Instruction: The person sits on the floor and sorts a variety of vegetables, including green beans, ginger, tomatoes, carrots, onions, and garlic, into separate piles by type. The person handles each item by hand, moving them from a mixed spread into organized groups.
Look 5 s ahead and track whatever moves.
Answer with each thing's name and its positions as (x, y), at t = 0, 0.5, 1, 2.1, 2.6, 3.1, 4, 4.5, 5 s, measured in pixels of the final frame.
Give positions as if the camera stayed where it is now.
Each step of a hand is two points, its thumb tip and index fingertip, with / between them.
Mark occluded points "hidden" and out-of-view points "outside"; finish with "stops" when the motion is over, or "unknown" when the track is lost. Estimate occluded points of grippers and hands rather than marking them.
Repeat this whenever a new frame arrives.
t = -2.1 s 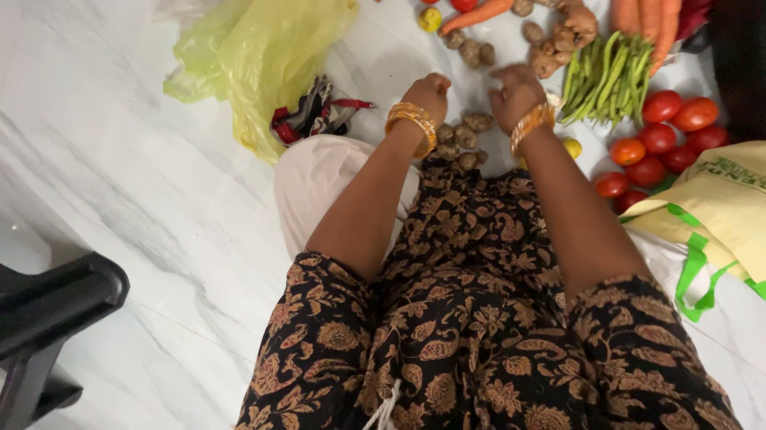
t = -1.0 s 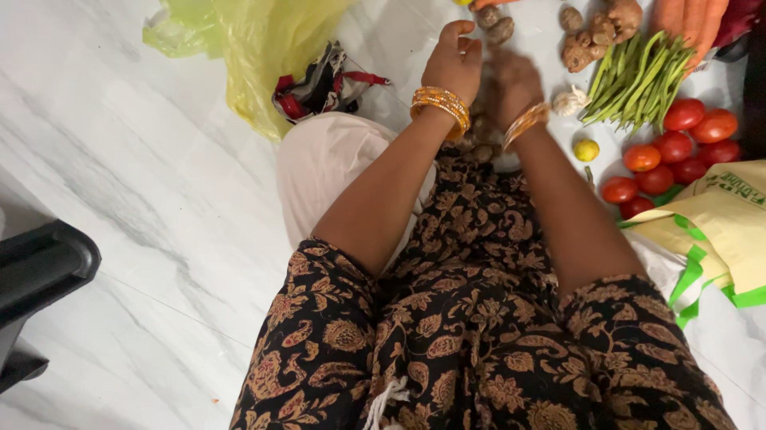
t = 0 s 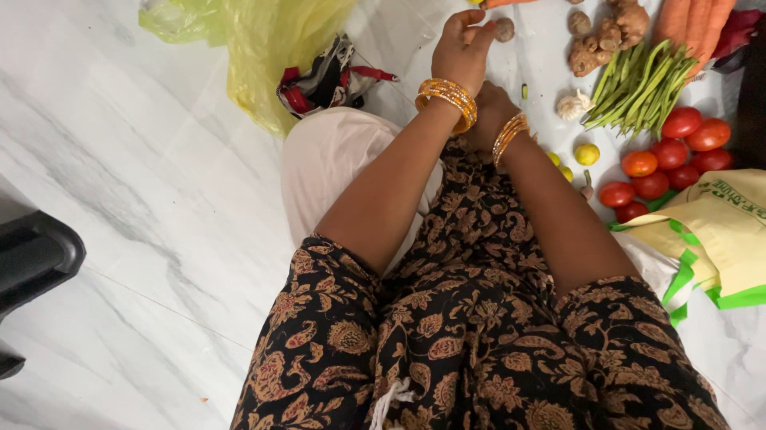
round brown taro root: (504, 30) (499, 50) hidden hidden hidden hidden hidden hidden hidden
left hand: (491, 25)/(481, 17) (492, 27)/(482, 20) (499, 34)/(488, 24) (502, 40)/(493, 31) (500, 39)/(492, 31) (498, 35)/(489, 27) (498, 50)/(460, 60) (496, 31)/(469, 32) (491, 28)/(471, 31)
right hand: (454, 124)/(459, 97) (497, 56)/(494, 39) (494, 99)/(491, 79) (514, 87)/(521, 69) outside (540, 51)/(537, 40) (507, 77)/(495, 69) outside outside

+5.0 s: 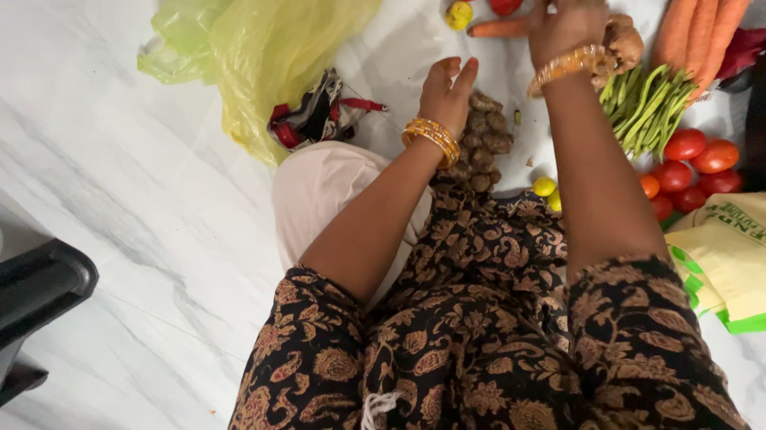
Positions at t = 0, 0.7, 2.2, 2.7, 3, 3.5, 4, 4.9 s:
knobbly brown taro root: hidden hidden hidden hidden hidden (517, 85) (508, 109) hidden
left hand: (474, 62)/(457, 62) (479, 68)/(468, 70) (477, 34)/(475, 31) (487, 21)/(489, 22) (488, 23)/(489, 20) (499, 66)/(491, 52) (468, 99)/(462, 83) outside
right hand: (533, 22)/(536, 14) (538, 86)/(546, 65) (470, 139)/(478, 105) outside outside (493, 90)/(503, 67) (512, 127)/(518, 88) outside

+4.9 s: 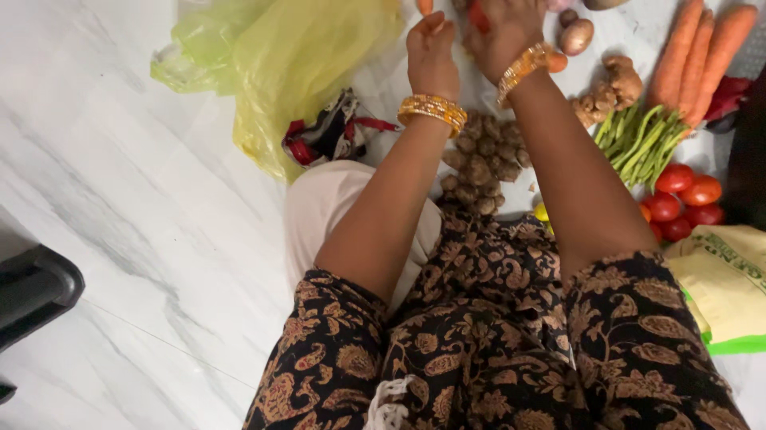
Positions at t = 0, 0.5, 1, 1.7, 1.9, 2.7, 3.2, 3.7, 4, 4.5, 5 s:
slender orange carrot: (554, 60) (554, 60) (554, 60) (554, 60) (554, 60) (554, 60) (554, 60) (554, 60) (554, 60) (554, 60) (527, 130)
left hand: (451, 29)/(443, 19) (449, 22)/(449, 19) (447, 22)/(448, 16) (457, 40)/(460, 43) (458, 36)/(459, 36) (485, 40)/(486, 30) (490, 40)/(493, 37) (474, 31)/(478, 32) (461, 38)/(459, 23) (421, 25)/(428, 27) (513, 97)/(505, 97)
right hand: (477, 27)/(478, 2) outside (483, 34)/(479, 7) (506, 177)/(484, 154) (511, 132)/(500, 107) unknown

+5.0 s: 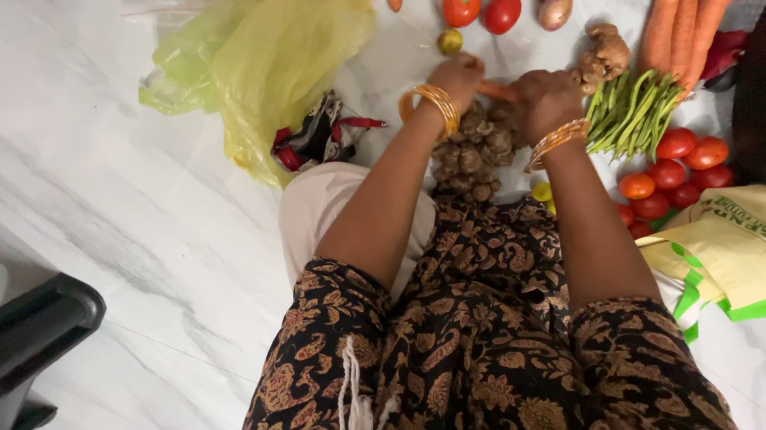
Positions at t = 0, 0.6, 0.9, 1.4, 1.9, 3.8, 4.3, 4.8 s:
slender orange carrot: (500, 91) (597, 49) (713, 44) (704, 37) stops
long orange carrot: (395, 4) (395, 4) (395, 4) (395, 4) outside (693, 23) stops
left hand: (485, 63)/(479, 65) (492, 59)/(501, 42) (464, 48)/(469, 37) (410, 11)/(401, 12) (384, 7)/(386, 15) (506, 49)/(504, 42) (501, 48)/(507, 41) (502, 52)/(498, 48)
right hand: (519, 99)/(513, 92) (608, 82)/(624, 60) (714, 61)/(724, 54) (554, 25)/(555, 15) outside unknown

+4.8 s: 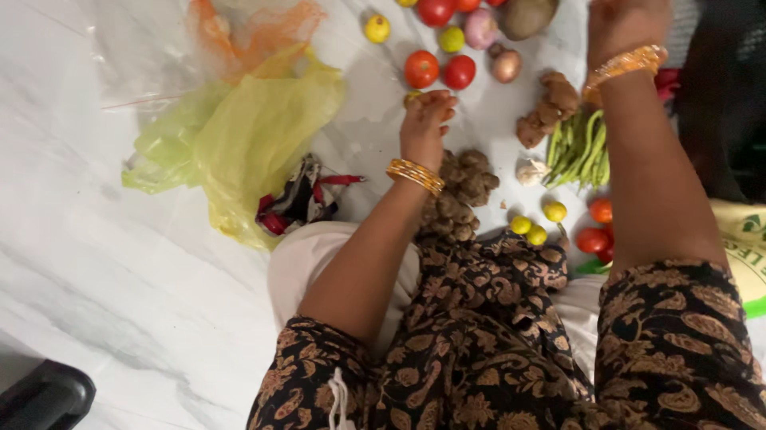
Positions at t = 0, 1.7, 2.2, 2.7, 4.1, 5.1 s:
light purple onion: (481, 29) (481, 29) (481, 29) (481, 29) (361, 107) (360, 102)
left hand: (446, 102)/(444, 97) (405, 78)/(412, 76) (368, 67)/(375, 61) (352, 64)/(353, 57) (307, 77)/(312, 67) (259, 73)/(273, 54)

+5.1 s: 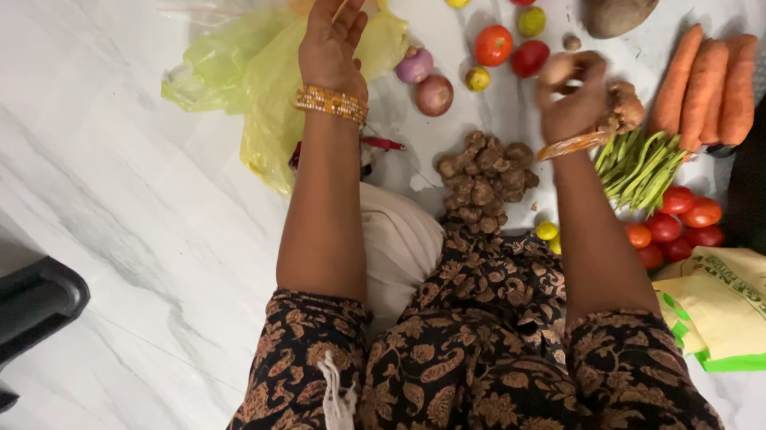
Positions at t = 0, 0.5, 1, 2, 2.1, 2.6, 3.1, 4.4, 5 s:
small tan-pink onion: (559, 69) (473, 93) (398, 114) stops
small red onion: hidden hidden hidden (393, 138) (394, 137) (412, 133) stops
deep red tomato: (529, 59) (529, 59) (529, 59) (529, 59) (529, 59) (521, 69) (571, 171) hidden hidden
orange-red tomato: (493, 45) (493, 45) (493, 45) (493, 45) (493, 45) (493, 45) (493, 45) (582, 189) (655, 262)
left hand: (324, 10)/outside (392, 20)/(399, 13) (393, 23)/(399, 16) (399, 15)/(403, 17) (402, 16)/(404, 16) (411, 21)/(415, 12) (437, 37)/(430, 35) (577, 214)/(588, 177) (544, 261)/(552, 229)
right hand: (540, 71)/(573, 53) (391, 134)/(389, 116) (620, 13)/outside (404, 167)/(384, 150) (403, 164)/(383, 147) (515, 91)/(529, 56) (549, 176)/(580, 155) (615, 255)/(654, 238) (639, 260)/(677, 254)

